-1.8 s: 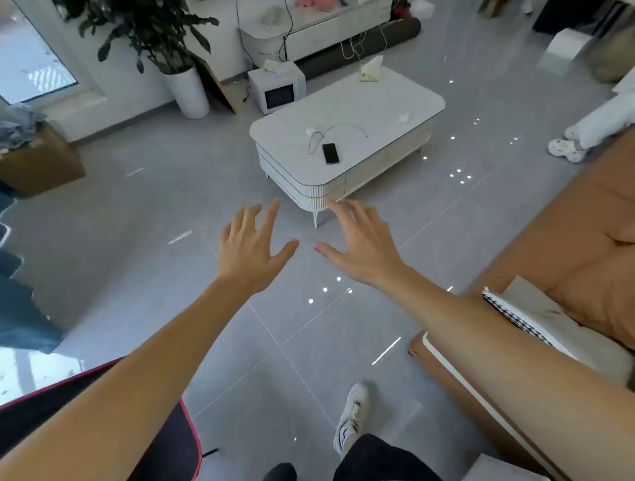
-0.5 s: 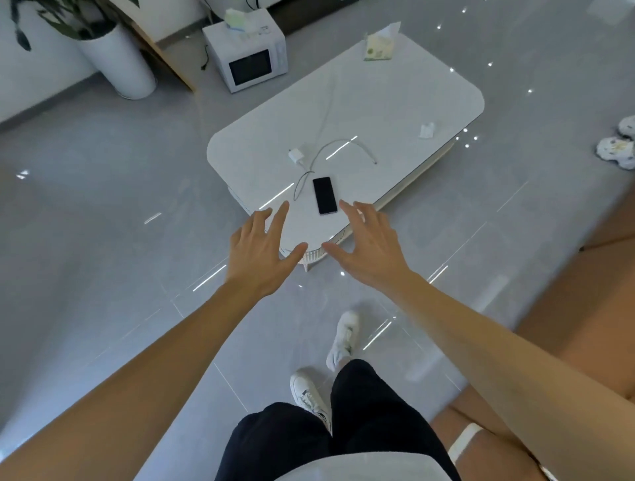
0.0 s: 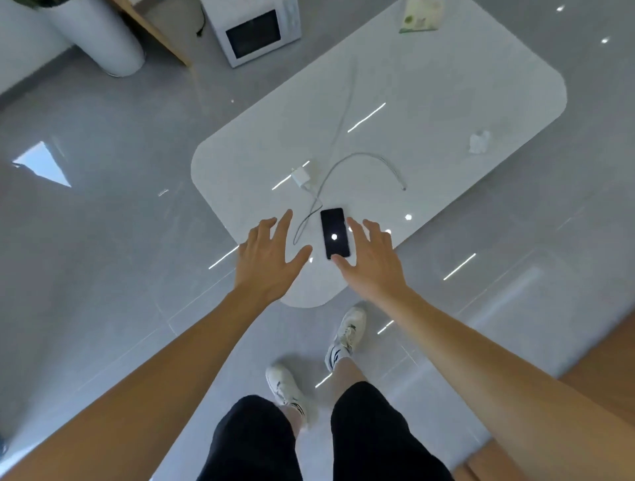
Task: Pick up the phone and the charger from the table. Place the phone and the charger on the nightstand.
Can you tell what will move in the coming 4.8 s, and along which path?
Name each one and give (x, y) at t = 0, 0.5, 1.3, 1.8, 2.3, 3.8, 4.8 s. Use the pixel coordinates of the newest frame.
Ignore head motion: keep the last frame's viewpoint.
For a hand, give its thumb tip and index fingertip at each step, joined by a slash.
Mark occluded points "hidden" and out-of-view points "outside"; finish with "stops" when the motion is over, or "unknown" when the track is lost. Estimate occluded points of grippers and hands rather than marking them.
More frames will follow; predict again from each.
black smartphone: (334, 233) (334, 233) (330, 239) (330, 216) (266, 189) hidden hidden
white charger with cable: (301, 178) (301, 178) (306, 187) (282, 164) (161, 137) hidden hidden
left hand: (306, 245)/(285, 212) (299, 188)/(285, 174) (311, 181)/(302, 168) (290, 170)/(288, 156) (166, 131)/(168, 129) unknown
right hand: (336, 253)/(352, 218) (318, 231)/(330, 206) (321, 235)/(330, 216) (311, 209)/(327, 187) (229, 183)/(243, 139) unknown

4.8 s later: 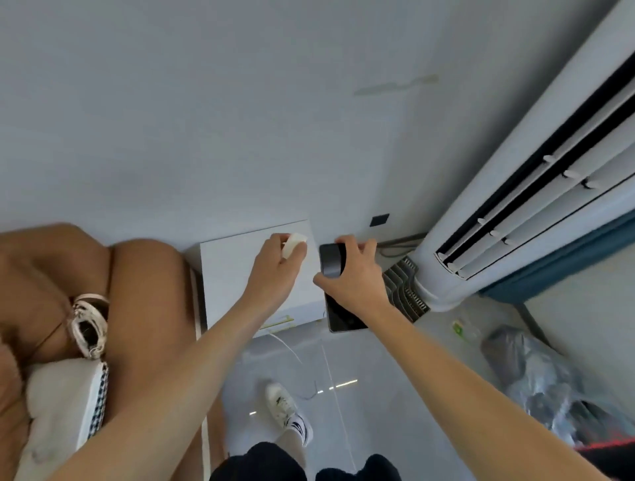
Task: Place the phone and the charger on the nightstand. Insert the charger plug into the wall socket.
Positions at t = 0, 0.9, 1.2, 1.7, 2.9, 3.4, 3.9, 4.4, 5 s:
black smartphone: (340, 288) (289, 250) (287, 250) (285, 247) stops
white charger with cable: (294, 246) (269, 249) (269, 250) (267, 249) (263, 247) (262, 243) (325, 234) (384, 236) (383, 231)
left hand: (301, 243)/(298, 244) (272, 245)/(269, 247) (272, 246)/(270, 249) (267, 250)/(267, 250) (271, 282)/(260, 281) (262, 289)/(260, 291) (292, 276)/(283, 286) (344, 246)/(336, 254) (356, 234)/(349, 239)
right hand: (317, 277)/(336, 244) (276, 246)/(283, 229) (276, 249)/(281, 230) (273, 245)/(280, 227) (257, 253)/(266, 241) (258, 250)/(268, 241) (321, 236)/(326, 236) (380, 236)/(386, 235) (380, 230)/(384, 230)

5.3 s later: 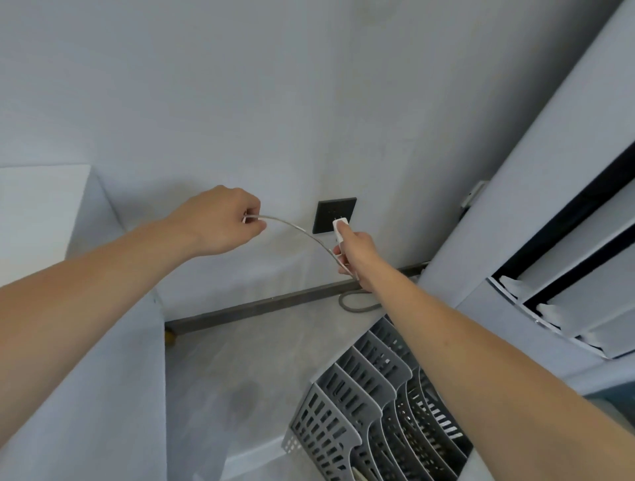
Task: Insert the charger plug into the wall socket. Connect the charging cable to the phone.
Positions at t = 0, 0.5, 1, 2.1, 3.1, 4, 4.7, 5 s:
white charger with cable: (341, 229) (331, 228) (334, 223) (334, 219) (328, 219) (294, 246) (307, 251) (297, 262)
left hand: (261, 219)/(244, 229) (261, 221)/(250, 228) (261, 220)/(249, 226) (264, 219)/(250, 228) (235, 223)/(212, 239) outside (51, 149)/(82, 155) outside
right hand: (341, 224)/(335, 245) (333, 219)/(328, 238) (336, 217)/(330, 236) (333, 211)/(329, 229) (254, 223)/(249, 233) (84, 278)/(99, 240) outside outside

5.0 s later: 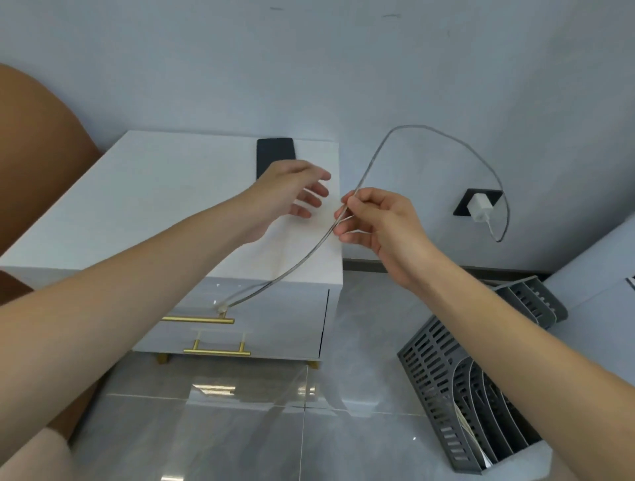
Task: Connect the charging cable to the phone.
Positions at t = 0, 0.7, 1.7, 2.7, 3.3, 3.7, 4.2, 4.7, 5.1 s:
black smartphone: (275, 156) (275, 156) (275, 156) (276, 168) (285, 170) stops
left hand: (322, 174)/(330, 183) (337, 258)/(330, 275) (285, 212)/(292, 205) (233, 166)/(291, 152) (266, 171)/(296, 161) (256, 173)/(297, 169) (255, 173)/(297, 172) (265, 183)/(305, 176) (251, 187)/(245, 170)
right hand: (351, 203)/(344, 209) (398, 145)/(389, 143) (304, 165)/(296, 166) (295, 202)/(299, 206) (294, 199)/(290, 205) (293, 193)/(292, 202) (295, 196)/(316, 184) (295, 202)/(304, 202) (308, 204)/(313, 190)

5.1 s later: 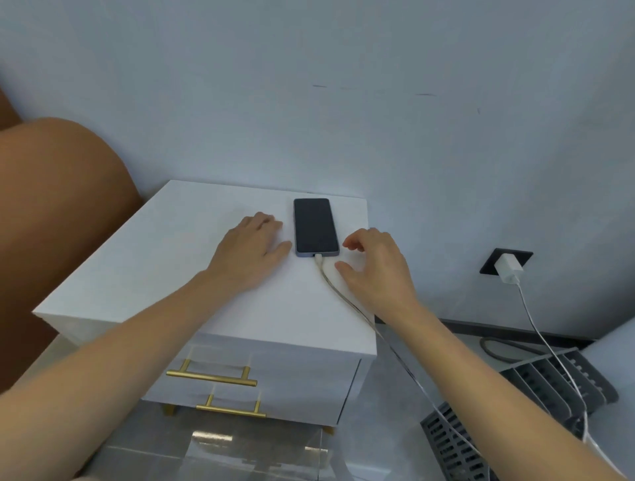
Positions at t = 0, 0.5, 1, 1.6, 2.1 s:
left hand: (284, 242)/(278, 224) (285, 257)/(282, 227) (288, 261)/(284, 232) stops

